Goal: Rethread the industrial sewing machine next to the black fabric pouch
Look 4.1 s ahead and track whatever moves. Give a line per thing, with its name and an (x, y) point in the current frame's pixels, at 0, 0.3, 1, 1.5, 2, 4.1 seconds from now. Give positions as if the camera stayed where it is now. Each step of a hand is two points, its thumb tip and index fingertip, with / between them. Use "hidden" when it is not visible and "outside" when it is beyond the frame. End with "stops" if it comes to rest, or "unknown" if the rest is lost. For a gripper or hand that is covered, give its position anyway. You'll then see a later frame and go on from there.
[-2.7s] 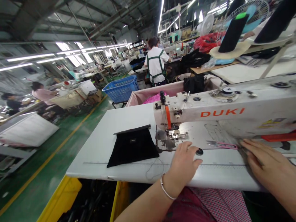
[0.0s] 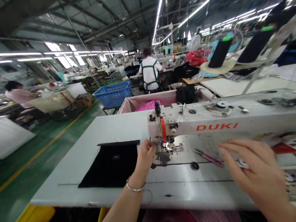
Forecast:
pink thread snips: (210, 158) (210, 158) (210, 158) (208, 158) (211, 157) (204, 156)
left hand: (154, 146)/(153, 148) (152, 144)/(150, 148) (153, 144)/(151, 147) (152, 142)/(150, 146) (149, 141)/(148, 144) (145, 139)/(145, 143)
right hand: (223, 150)/(221, 143) (224, 108)/(223, 102) (240, 118)/(234, 112) (212, 161)/(208, 157) (210, 161)/(209, 156) (205, 159)/(208, 166)

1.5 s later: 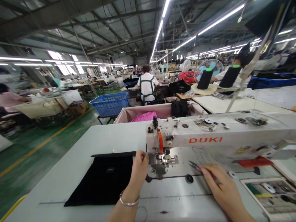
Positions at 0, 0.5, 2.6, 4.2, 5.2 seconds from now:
pink thread snips: (202, 170) (204, 169) (198, 167) stops
left hand: (149, 153)/(146, 158) (146, 152)/(145, 155) (142, 150)/(141, 154) stops
right hand: (205, 173)/(202, 169) (204, 173)/(202, 168) (199, 171)/(202, 179) (197, 168)/(199, 173) (196, 168)/(199, 172)

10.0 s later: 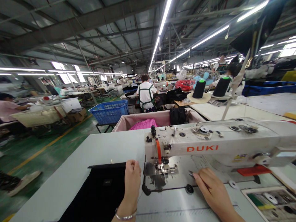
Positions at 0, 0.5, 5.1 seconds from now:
pink thread snips: (196, 176) (196, 176) (203, 182)
right hand: (195, 178)/(199, 185) (195, 178)/(199, 185) (228, 146)/(226, 149)

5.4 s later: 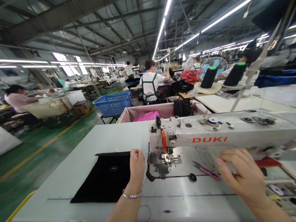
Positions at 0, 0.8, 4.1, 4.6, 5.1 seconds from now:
right hand: (220, 161)/(220, 161) (223, 108)/(227, 112) (212, 173)/(212, 177) stops

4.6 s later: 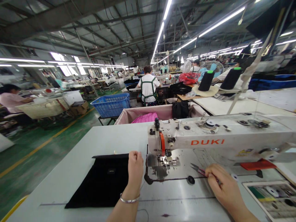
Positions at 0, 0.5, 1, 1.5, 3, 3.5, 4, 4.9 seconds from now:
empty silver bobbin: (234, 177) (234, 177) (234, 177) (234, 177) (234, 177) (244, 184) (231, 132) (206, 123)
right hand: (209, 176)/(209, 180) (209, 175)/(209, 179) (209, 175)/(209, 179) (210, 175)/(209, 179) (216, 139)/(217, 136) (230, 183)/(228, 178) (233, 136)/(230, 128) (216, 130)/(210, 124)

